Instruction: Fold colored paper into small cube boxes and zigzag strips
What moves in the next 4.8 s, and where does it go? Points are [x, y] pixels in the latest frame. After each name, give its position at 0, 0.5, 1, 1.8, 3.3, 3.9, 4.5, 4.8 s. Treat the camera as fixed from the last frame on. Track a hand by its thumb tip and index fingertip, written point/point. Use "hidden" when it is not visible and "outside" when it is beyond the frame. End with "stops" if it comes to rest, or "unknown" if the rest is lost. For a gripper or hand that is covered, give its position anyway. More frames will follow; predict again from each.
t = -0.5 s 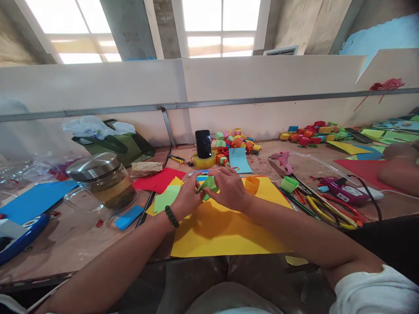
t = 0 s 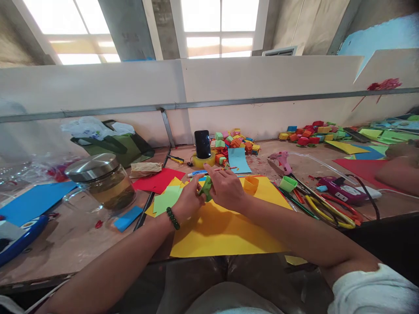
small green paper box: [206, 188] [210, 186] [212, 194] [210, 190] [208, 196] [209, 199] [211, 202] [213, 198]
left hand: [202, 196]/[206, 177] [200, 193]/[202, 197] [204, 189]/[212, 189] [199, 191]/[201, 190] [205, 198]/[209, 185] [207, 199]/[213, 195] [205, 197]/[209, 199] [207, 196]/[207, 203]
right hand: [214, 186]/[204, 167] [217, 183]/[213, 178] [218, 184]/[207, 188] [223, 189]/[212, 194] [211, 196]/[204, 190] [214, 196]/[204, 187] [214, 194]/[203, 181] [211, 181]/[211, 169]

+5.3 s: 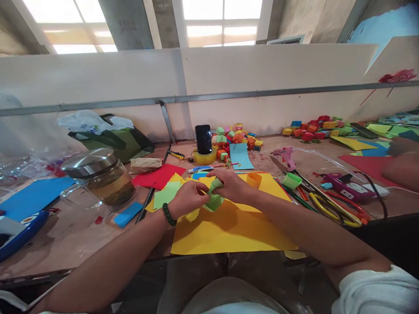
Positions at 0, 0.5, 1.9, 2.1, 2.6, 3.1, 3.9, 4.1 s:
small green paper box: [213, 195] [212, 196] [203, 180] [205, 182] [207, 188] [206, 185] [205, 184] [208, 189]
left hand: [206, 197]/[209, 199] [207, 192]/[207, 198] [201, 184]/[203, 185] [203, 187]/[206, 187] [206, 190]/[206, 196] [207, 186]/[209, 190] [203, 180]/[209, 178] [207, 182]/[211, 181]
right hand: [215, 190]/[205, 178] [212, 187]/[203, 179] [210, 179]/[210, 183] [216, 183]/[209, 183] [214, 188]/[210, 189] [214, 183]/[215, 187] [214, 178]/[213, 180] [212, 179]/[213, 183]

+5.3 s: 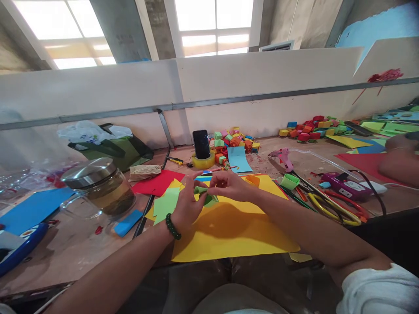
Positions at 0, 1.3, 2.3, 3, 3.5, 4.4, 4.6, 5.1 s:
left hand: [206, 191]/[203, 173] [210, 194]/[212, 196] [206, 191]/[211, 186] [205, 191]/[210, 191] [215, 193]/[211, 201] [208, 195]/[214, 190] [211, 196]/[211, 179] [217, 201]/[209, 172]

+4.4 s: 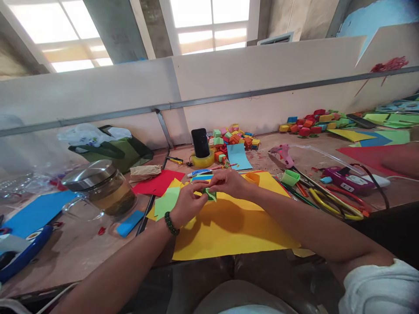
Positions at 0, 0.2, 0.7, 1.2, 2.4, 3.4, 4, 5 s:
left hand: [208, 194]/[213, 189] [211, 195]/[211, 178] [216, 199]/[208, 171] [213, 201]/[211, 173] [219, 206]/[211, 172] [217, 206]/[209, 171] [212, 201]/[205, 168] [213, 198]/[208, 170]

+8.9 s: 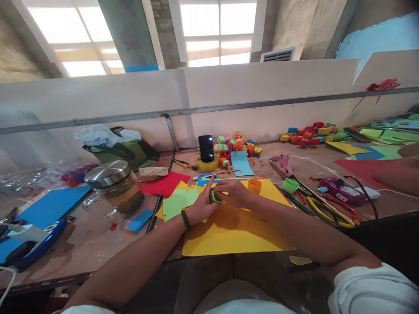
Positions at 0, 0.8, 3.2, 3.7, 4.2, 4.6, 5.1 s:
small green paper box: [216, 197] [215, 195] [271, 192] stops
light green cross-shaped paper cutout: [179, 202] [179, 202] [185, 198] [172, 178] [177, 181] [180, 183] [180, 183]
yellow paper cutout: hidden hidden [187, 190] [194, 178] [248, 192] [252, 202] [249, 209]
yellow paper cutout: hidden hidden [184, 214] [183, 208] [187, 202] [190, 198] [190, 198]
right hand: [217, 192]/[215, 197] [216, 189]/[213, 192] [261, 210]/[262, 210] [262, 198]/[258, 190] [267, 189]/[270, 186] [271, 193]/[274, 192] [277, 190]/[277, 194]

